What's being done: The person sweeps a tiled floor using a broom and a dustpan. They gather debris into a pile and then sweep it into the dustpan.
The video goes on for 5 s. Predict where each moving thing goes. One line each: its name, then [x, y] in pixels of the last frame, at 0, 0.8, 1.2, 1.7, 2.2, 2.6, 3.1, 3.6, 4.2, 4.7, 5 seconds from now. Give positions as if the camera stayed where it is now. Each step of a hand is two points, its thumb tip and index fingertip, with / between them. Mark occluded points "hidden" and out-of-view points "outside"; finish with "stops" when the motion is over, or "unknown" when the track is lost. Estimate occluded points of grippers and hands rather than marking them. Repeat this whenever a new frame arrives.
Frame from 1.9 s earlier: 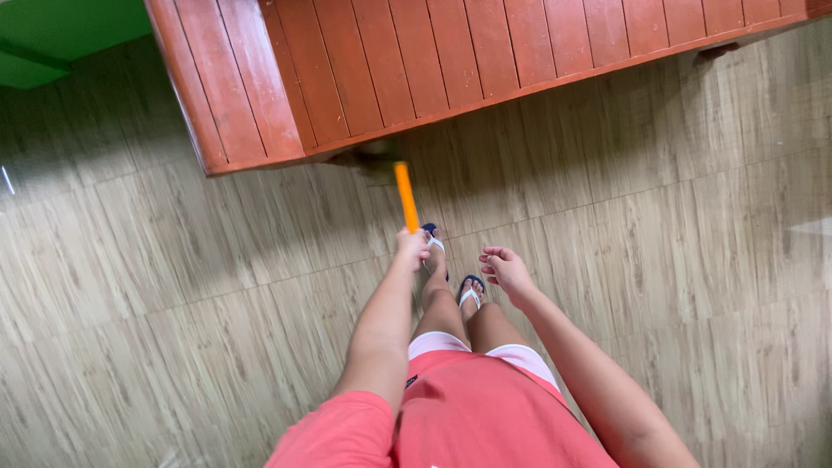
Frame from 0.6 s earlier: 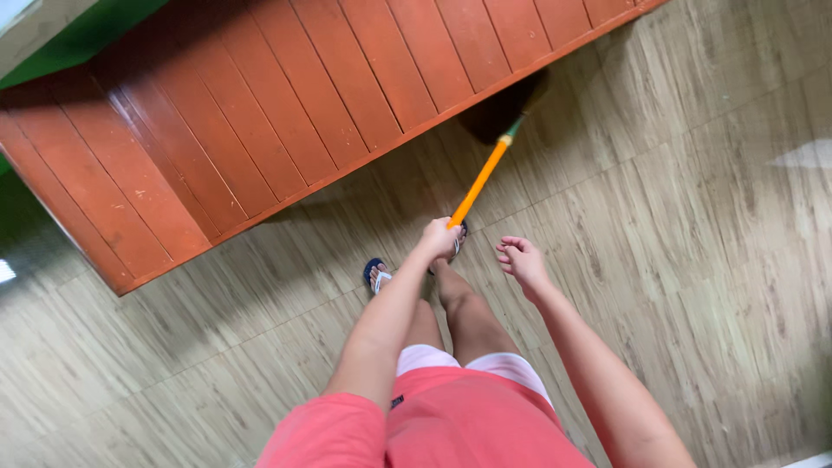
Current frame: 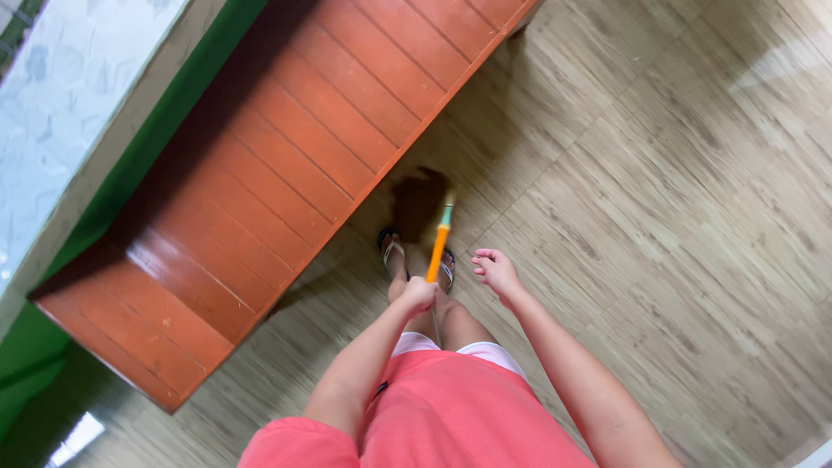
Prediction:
orange-handled grass broom: [443, 231] [542, 101] [498, 92] [588, 147] [402, 215] [526, 276] [460, 394] [593, 297] [531, 454] [615, 401] outside
left hand: [439, 280]/[437, 288] [475, 145]/[472, 150] [467, 168]/[460, 171] [478, 166]/[477, 171] [390, 244]/[386, 249] [449, 287]/[443, 288] [441, 328]/[437, 324] [523, 306]/[525, 290] [505, 416]/[505, 406] [562, 404]/[567, 388] [551, 464]/[558, 448]
right hand: [480, 259]/[477, 253] [501, 200]/[499, 196] [512, 184]/[512, 182] [492, 253]/[493, 247] [425, 328]/[428, 322] [418, 352]/[423, 345] [456, 365]/[458, 359] [478, 380]/[477, 372] [526, 456]/[525, 451] outside outside

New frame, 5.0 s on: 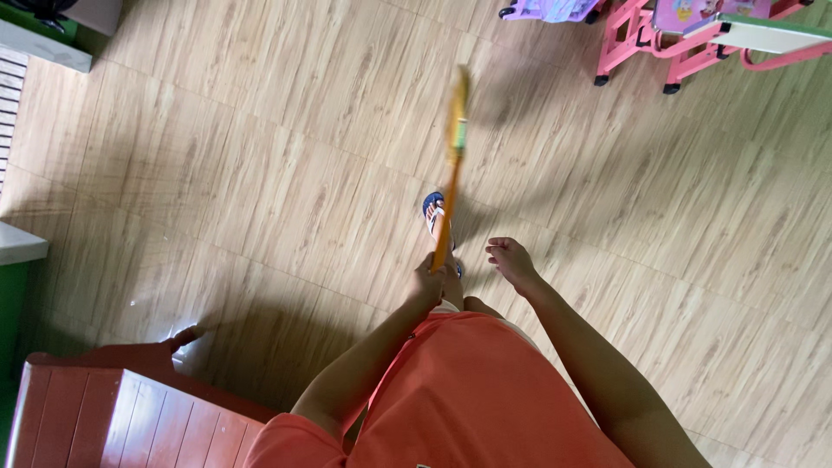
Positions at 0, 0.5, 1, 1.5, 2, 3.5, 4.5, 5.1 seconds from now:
orange-handled grass broom: [456, 166] [431, 162] [445, 65] [517, 59] outside outside outside outside
purple wheeled trolley school bag: [553, 9] [553, 9] [553, 9] [553, 9] [553, 9] outside [522, 31] [523, 94]
left hand: [442, 267]/[436, 251] [417, 196]/[413, 198] [458, 150]/[452, 143] [501, 95]/[504, 98] [505, 37]/[495, 24] outside outside outside
right hand: [493, 248]/[489, 244] [500, 192]/[497, 189] [502, 144]/[498, 143] [569, 64]/[562, 66] [549, 39]/[544, 43] outside outside outside

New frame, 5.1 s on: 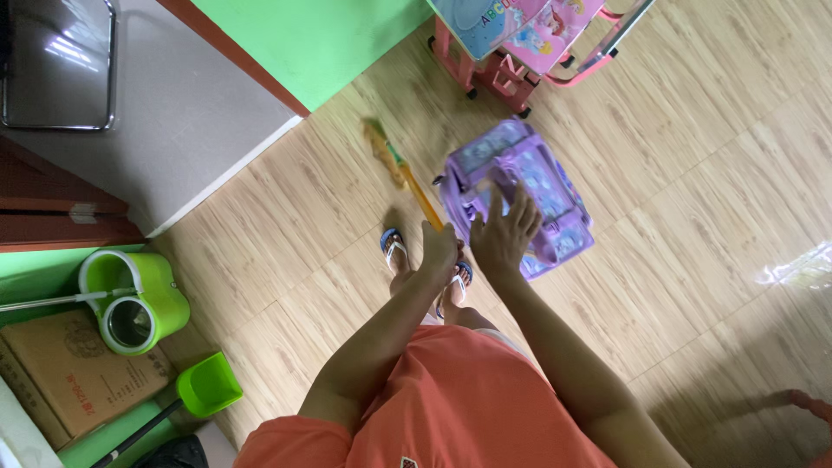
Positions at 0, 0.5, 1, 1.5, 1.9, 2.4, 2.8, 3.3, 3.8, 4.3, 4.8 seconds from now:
orange-handled grass broom: [411, 182] [436, 106] [323, 133] [387, 57] outside [302, 107] [279, 92] [277, 263] [294, 220] [232, 192] [214, 174]
purple wheeled trolley school bag: [517, 198] [365, 261] stops
left hand: [450, 225]/[439, 220] [415, 161]/[415, 162] [360, 166]/[361, 173] [391, 85]/[390, 86] [403, 44]/[399, 39] [340, 118]/[343, 118] [330, 126]/[326, 124] [319, 231]/[318, 238] [332, 232]/[335, 230] [301, 169]/[298, 171] [237, 172]/[239, 170]
right hand: [480, 217]/[496, 189] [427, 175]/[440, 149] [386, 140]/[393, 120] [390, 79]/[391, 65] outside [339, 45]/[343, 52] [304, 103]/[309, 105] [300, 169]/[304, 168] [268, 183]/[269, 183] [254, 152]/[257, 154] [204, 147]/[208, 147]

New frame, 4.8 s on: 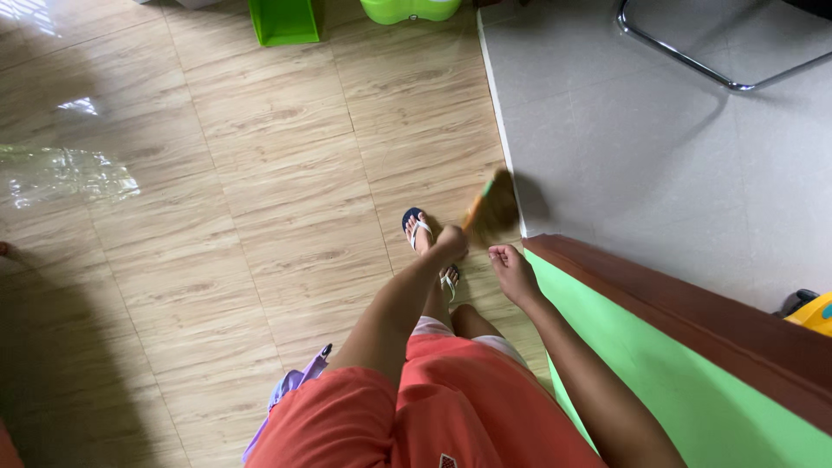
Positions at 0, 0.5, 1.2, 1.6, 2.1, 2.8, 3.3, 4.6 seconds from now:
orange-handled grass broom: [477, 205] [461, 159] [461, 52] [421, 74] [444, 115] [383, 32] [400, 100] [208, 109]
left hand: [467, 232]/[469, 233] [430, 233]/[432, 224] [477, 152]/[469, 143] [474, 117]/[459, 116] [465, 157]/[462, 159] [416, 78]/[417, 79] [399, 162]/[400, 156] [310, 123]/[303, 137]
right hand: [491, 254]/[491, 251] [454, 192]/[453, 190] [486, 124]/[485, 125] [515, 85]/[513, 88] [489, 94]/[486, 95] [450, 72]/[450, 75] [389, 94]/[391, 96] [290, 44]/[297, 50]

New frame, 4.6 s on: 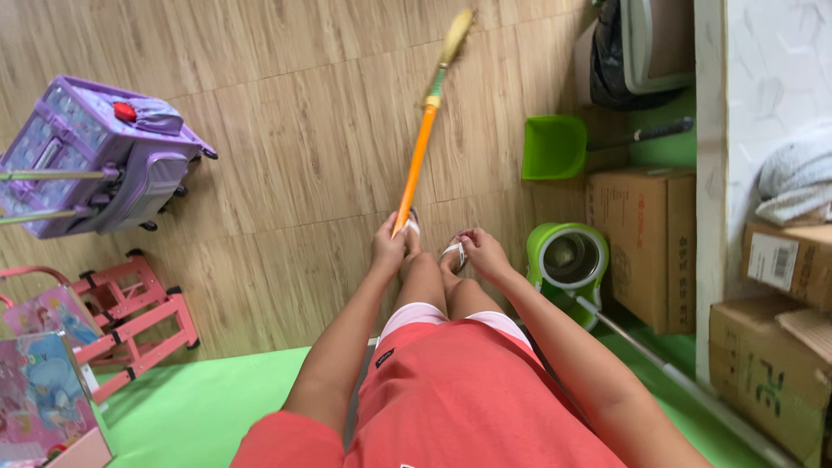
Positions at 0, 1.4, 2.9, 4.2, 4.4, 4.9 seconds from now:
orange-handled grass broom: [426, 124] [228, 136] [232, 16] outside outside outside
left hand: [403, 229]/[394, 213] [297, 201]/[283, 201] [259, 65]/[262, 63] outside outside outside
right hand: [463, 236]/[462, 236] [368, 115]/[373, 116] [262, 1]/[274, 8] outside outside outside

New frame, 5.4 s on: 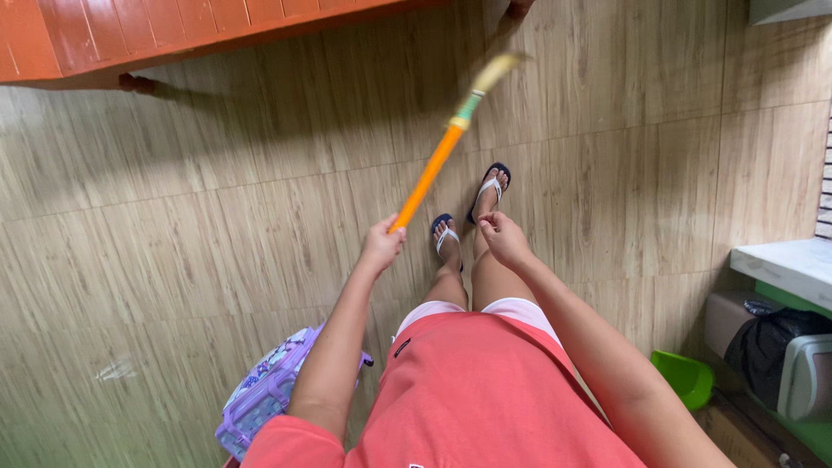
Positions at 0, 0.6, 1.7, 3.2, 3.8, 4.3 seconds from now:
orange-handled grass broom: [451, 138] [539, 95] [623, 211] [572, 314] [675, 395] [663, 358]
left hand: [403, 230]/[398, 213] [514, 154]/[515, 147] [509, 176]/[521, 173] [547, 287]/[544, 282] [599, 357]/[604, 342] [641, 336]/[631, 332]
right hand: [482, 222]/[483, 220] [561, 149]/[559, 150] [543, 206]/[539, 207] [557, 355]/[553, 352] [586, 386]/[583, 381] [645, 409]/[639, 405]

